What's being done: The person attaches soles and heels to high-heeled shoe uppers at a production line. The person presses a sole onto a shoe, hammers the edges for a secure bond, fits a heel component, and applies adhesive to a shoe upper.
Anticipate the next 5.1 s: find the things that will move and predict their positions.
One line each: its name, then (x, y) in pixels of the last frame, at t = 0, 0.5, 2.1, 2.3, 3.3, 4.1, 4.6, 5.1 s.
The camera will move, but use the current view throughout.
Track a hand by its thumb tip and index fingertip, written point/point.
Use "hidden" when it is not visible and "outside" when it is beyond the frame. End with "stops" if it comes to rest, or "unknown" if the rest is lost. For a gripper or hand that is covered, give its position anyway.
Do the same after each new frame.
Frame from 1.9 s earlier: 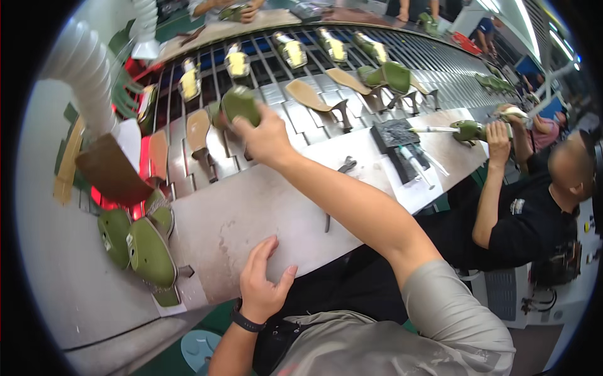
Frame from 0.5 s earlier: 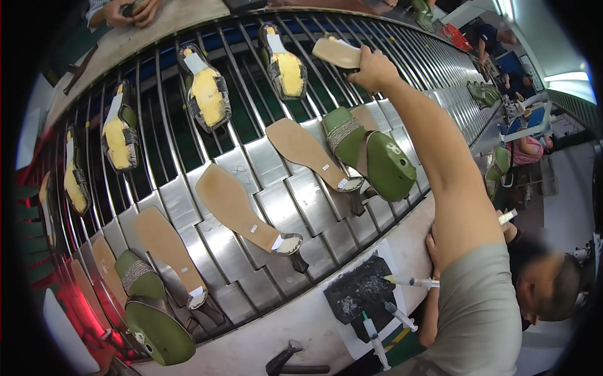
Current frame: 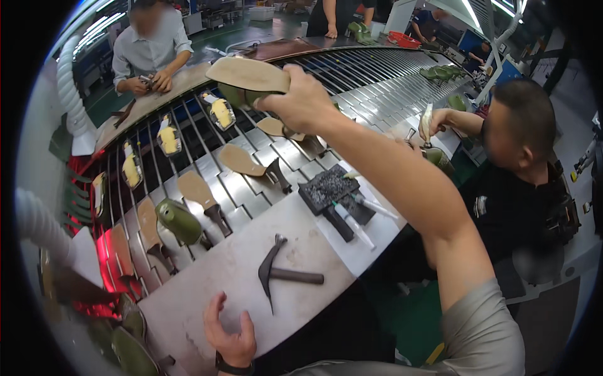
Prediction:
tan sole with metallic heel: (251, 76) (240, 332) (248, 283) (299, 326) (269, 361) (264, 367) (275, 360) (258, 352)
green sandal upper on last: (243, 96) (186, 350) (169, 323) (175, 336) outside outside outside outside
left hand: (242, 312)/(217, 293) (217, 332)/(189, 322) (133, 318)/(146, 284) (138, 338)/(145, 296) outside/(198, 343) outside/(209, 358) outside/(216, 348) outside/(197, 313)
right hand: (260, 101)/(286, 75) (230, 306)/(222, 317) (258, 314)/(263, 301) (339, 343)/(328, 337) outside outside outside (256, 363)/(243, 365)

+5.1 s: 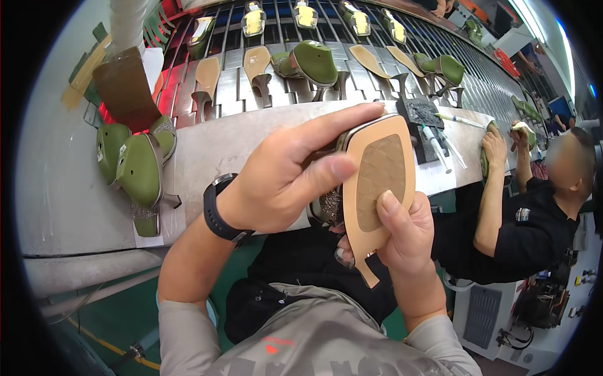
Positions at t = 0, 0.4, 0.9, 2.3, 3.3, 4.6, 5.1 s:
tan sole with metallic heel: (377, 188) (338, 246) (310, 273) (338, 159) (317, 215) (296, 203) (316, 179)
green sandal upper on last: (330, 193) (314, 200) (318, 219) (304, 163) (292, 208) (278, 211) (288, 195)
left hand: (357, 162)/(366, 104) (307, 223)/(327, 161) (311, 227)/(279, 216) (357, 63)/(375, 65) (299, 124)/(307, 143) (275, 141)/(305, 156) (312, 105)/(322, 125)
right hand: (387, 189)/(350, 198) (348, 258)/(336, 256) (304, 288)/(312, 281) (358, 158)/(365, 152) (372, 235)/(341, 207) (317, 207)/(283, 202) (325, 135)/(326, 159)

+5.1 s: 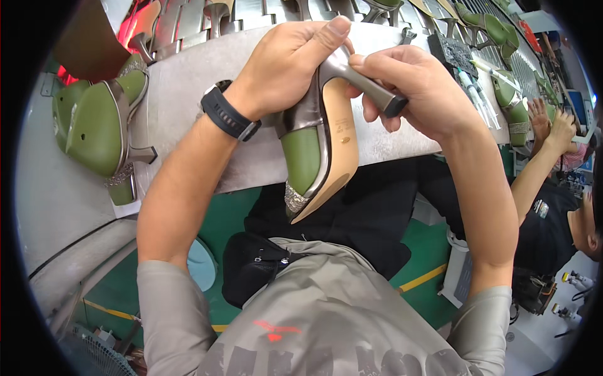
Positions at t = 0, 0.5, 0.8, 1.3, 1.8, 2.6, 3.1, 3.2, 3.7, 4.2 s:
tan sole with metallic heel: (341, 118) (341, 127) (341, 135) (344, 136) (293, 74) (291, 155) (296, 131) (293, 131) (294, 141) (315, 119)
green sandal upper on last: (303, 136) (304, 142) (304, 145) (306, 144) (297, 117) (287, 112) (297, 91) (296, 89) (297, 92) (306, 86)
cobbler's hammer: (407, 39) (407, 39) (407, 39) (407, 39) (407, 39) (407, 39) (407, 39) (407, 39) (407, 39) (405, 56)
left hand: (343, 21)/(350, 50) (353, 38)/(350, 57) (359, 36)/(351, 59) (359, 35)/(354, 57) (267, 72)/(244, 47) (299, 171)/(275, 116) (290, 145)/(288, 85) (288, 145)/(290, 87) (286, 146)/(300, 96) (312, 154)/(302, 80)
right hand: (360, 61)/(355, 93) (325, 96)/(341, 93) (321, 106)/(330, 92) (326, 119)/(330, 92) (293, 88)/(314, 60) (299, 146)/(294, 95) (312, 110)/(313, 62) (311, 112)/(308, 67) (313, 123)/(303, 75) (389, 70)/(393, 42)

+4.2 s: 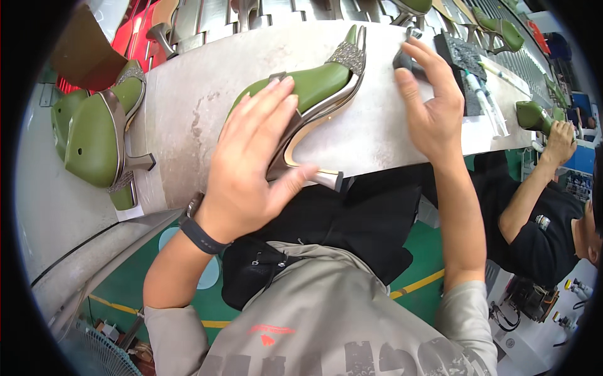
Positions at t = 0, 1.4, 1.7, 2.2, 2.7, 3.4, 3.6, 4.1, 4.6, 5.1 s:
tan sole with metallic heel: (311, 130) (341, 108) (339, 85) (343, 93) (336, 109) (328, 107) (295, 133) (291, 142) (294, 145) (297, 173)
green sandal upper on last: (301, 94) (313, 82) (306, 84) (319, 90) (318, 98) (312, 93) (286, 101) (295, 103) (298, 105) (312, 98)
cobbler's hammer: (409, 60) (418, 107) (429, 91) (424, 50) (419, 86) (342, 187) (363, 178) (326, 193) (318, 200) (435, 108)
left hand: (309, 165)/(296, 88) (337, 86)/(325, 49) (332, 96)/(314, 50) (329, 117)/(327, 40) (330, 114)/(327, 39) (311, 125)/(323, 31) (286, 119)/(292, 63) (291, 100)/(295, 70) (286, 87)/(293, 69) (332, 111)/(306, 43)
right hand: (392, 74)/(396, 44) (396, 108)/(378, 91) (392, 105)/(375, 78) (394, 59)/(377, 49) (388, 103)/(374, 75) (312, 163)/(330, 131) (321, 164)/(340, 130) (302, 190)/(300, 151) (304, 169)/(308, 142) (412, 90)/(404, 70)

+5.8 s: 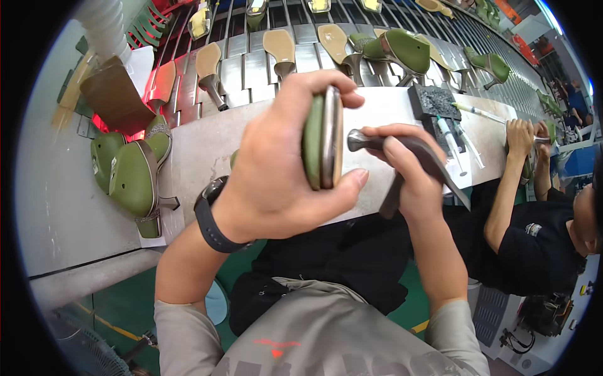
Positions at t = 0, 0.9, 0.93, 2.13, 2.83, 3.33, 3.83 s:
tan sole with metallic heel: (337, 141) (310, 216) (308, 210) (295, 178) (289, 172) (294, 178) (295, 178)
green sandal upper on last: (316, 141) (278, 205) (276, 199) (268, 187) (262, 184) stops
cobbler's hammer: (413, 155) (372, 276) (371, 272) (318, 290) (344, 203) (349, 294) (341, 166)
left hand: (350, 170)/(345, 74) (329, 240)/(302, 218) (326, 233)/(296, 207) (323, 234)/(303, 219) (309, 233)/(307, 223) (309, 225)/(304, 218) (313, 240)/(310, 233)
right hand: (395, 141)/(386, 129) (355, 282)/(353, 257) (350, 270)/(349, 250) (310, 291)/(317, 275) (341, 217)/(346, 202) (329, 306)/(324, 284) (332, 185)/(335, 185)

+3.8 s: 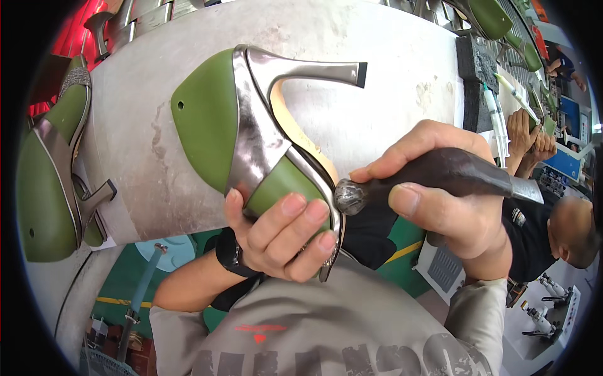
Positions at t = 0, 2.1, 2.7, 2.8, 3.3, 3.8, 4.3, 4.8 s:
tan sole with metallic heel: (303, 136) (310, 140) (286, 247) (256, 141) outside outside outside hidden
green sandal upper on last: (254, 150) (263, 139) (308, 162) (308, 84) outside outside outside hidden
cobbler's hammer: (443, 174) (382, 96) (464, 120) (464, 120) (464, 120) (430, 130) (409, 133) (381, 271)
green high-heeled sandal on last: (49, 188) (49, 188) (49, 188) (49, 188) (64, 178) (116, 173) (221, 170) (254, 192)
left hand: (324, 228)/(328, 229) (318, 214)/(322, 221) (133, 357)/(132, 188) (128, 373)/(58, 287) (50, 178)/(46, 163) unknown
right hand: (406, 193)/(385, 168) (318, 43)/(316, 82) (460, 162)/(369, 120) (479, 146)/(406, 76) outside (378, 98)/(395, 72) (375, 113)/(377, 84) (367, 206)/(387, 186)

